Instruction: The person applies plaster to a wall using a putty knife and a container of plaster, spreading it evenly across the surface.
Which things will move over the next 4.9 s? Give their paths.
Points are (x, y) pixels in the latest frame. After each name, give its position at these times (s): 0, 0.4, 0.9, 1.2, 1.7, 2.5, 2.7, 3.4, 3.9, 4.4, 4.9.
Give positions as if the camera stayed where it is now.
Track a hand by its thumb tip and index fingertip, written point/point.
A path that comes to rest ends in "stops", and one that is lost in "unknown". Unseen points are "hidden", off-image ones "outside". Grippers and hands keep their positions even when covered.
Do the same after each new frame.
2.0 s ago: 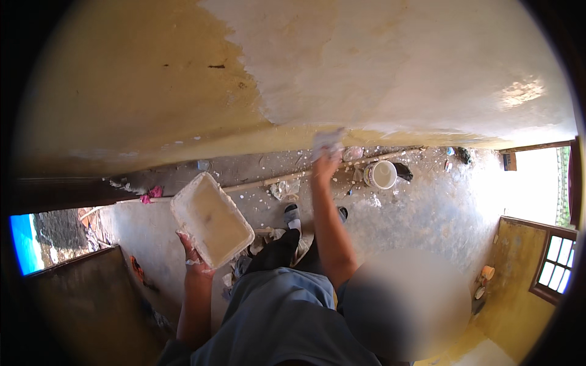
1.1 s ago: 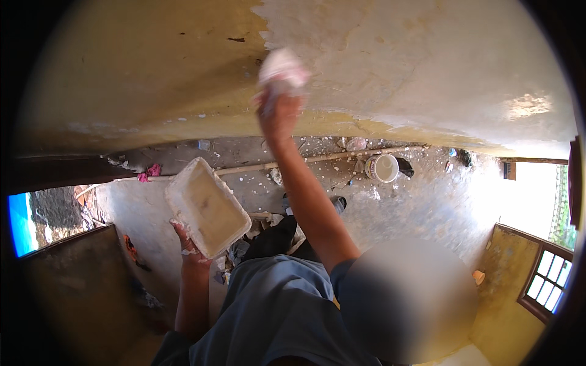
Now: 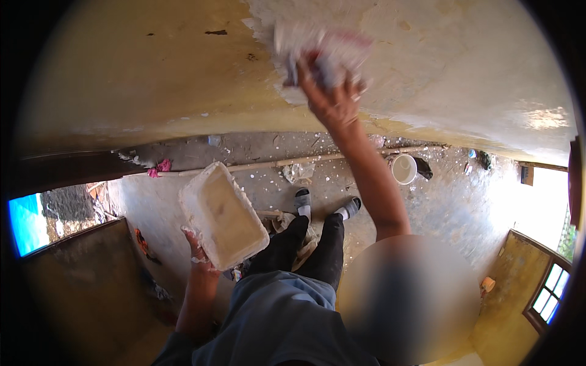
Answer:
rectangular plastic plaster tub: (224, 216) (229, 218) (233, 215) (240, 211) (255, 211) (335, 155) (337, 160) (341, 156) (282, 139) (233, 159) (233, 164)
wide putty knife: (322, 50) (379, 105) (364, 136) (394, 75) (374, 157) (345, 157) (369, 142) (352, 149) (388, 117) hidden (342, 42)
left hand: (180, 227)/(215, 197) (184, 230)/(214, 207) (192, 225)/(223, 204) (202, 216)/(235, 193) (217, 216)/(245, 198) (316, 154)/(324, 139) (311, 149)/(323, 138) (322, 150)/(327, 135) (230, 143)/(277, 120) (191, 172)/(220, 149) (190, 179)/(221, 154)
right hand: (307, 81)/(303, 62) (348, 129)/(355, 116) (352, 150)/(350, 137) (361, 97)/(366, 87) (367, 173)/(371, 161) (350, 173)/(365, 143) (355, 163)/(380, 131) (343, 161)/(372, 140) (405, 132)/(398, 121) unknown

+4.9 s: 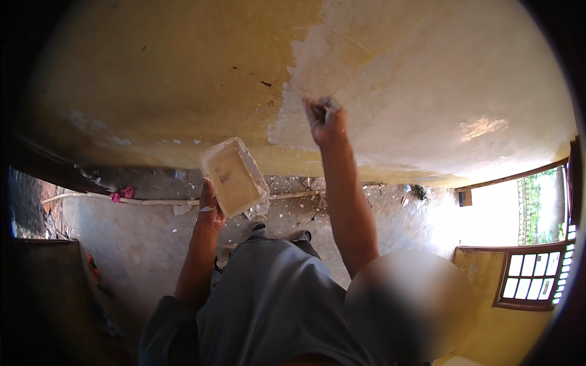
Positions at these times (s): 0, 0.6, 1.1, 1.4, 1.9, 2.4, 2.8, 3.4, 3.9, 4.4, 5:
rectangular plastic plaster tub: (234, 177) (234, 179) (229, 181) (237, 179) (232, 182) (192, 213) (194, 212) (196, 210) (197, 208) (205, 204) (216, 195)
wide putty knife: (319, 104) (357, 93) (385, 93) (368, 135) (392, 134) (333, 113) (289, 141) (277, 118) (336, 134) (306, 136) (297, 129)
left hand: (204, 181)/(221, 171) (203, 180)/(219, 173) (200, 178)/(218, 172) (208, 179)/(226, 169) (204, 179)/(220, 171) (163, 219)/(180, 206) (164, 220)/(178, 208) unknown
right hand: (324, 98)/(319, 100) (367, 91)/(365, 95) (390, 93)/(385, 93) (373, 130)/(370, 131) (388, 147)/(396, 142) (322, 123)/(334, 115) (296, 147)/(294, 141) (272, 134)/(289, 124) (325, 139)/(334, 132) (316, 133)/(312, 135) (305, 122)/(302, 123)

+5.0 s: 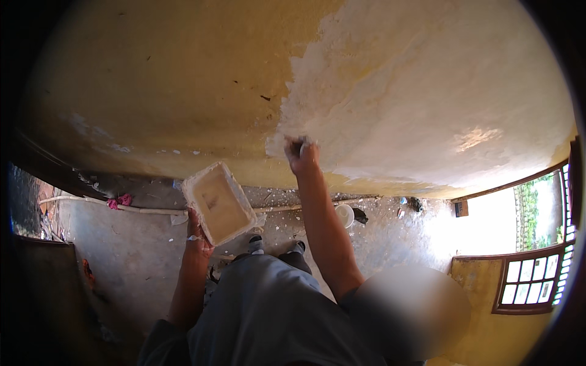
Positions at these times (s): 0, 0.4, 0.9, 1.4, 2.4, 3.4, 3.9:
wide putty knife: (297, 142) (338, 70) (322, 120) (379, 95) (303, 132) (331, 142) (338, 141)
right hand: (304, 135)/(301, 136) (350, 76)/(341, 73) (326, 115)/(321, 115) (400, 100)/(373, 87) (291, 145)/(298, 141) (332, 140)/(334, 138) (346, 137)/(345, 135)

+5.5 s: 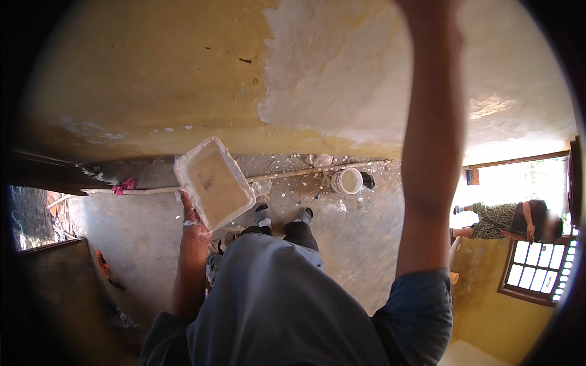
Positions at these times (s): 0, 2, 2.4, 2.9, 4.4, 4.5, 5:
rectangular plastic plaster tub: hidden (218, 183) (212, 188) (212, 188) (228, 173) (223, 175) (223, 174)
wide putty knife: hidden (333, 84) (370, 111) (335, 121) hidden hidden hidden

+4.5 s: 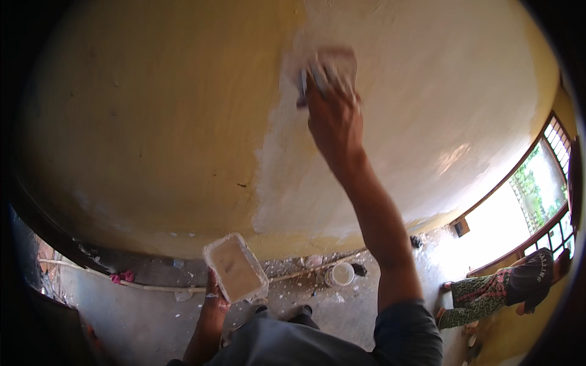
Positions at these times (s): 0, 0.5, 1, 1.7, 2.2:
rectangular plastic plaster tub: (235, 268) (236, 267) (238, 264) (245, 260) (259, 262)
wide putty knife: (330, 71) (338, 29) (314, 114) (287, 213) (267, 254)
left hand: (209, 269)/(225, 260) (210, 268)/(225, 259) (213, 264)/(228, 255) (223, 256)/(243, 251) (246, 260)/(254, 253)
right hand: (327, 82)/(318, 64) (367, 31)/(350, 15) outside (300, 214)/(303, 190) (273, 264)/(276, 249)

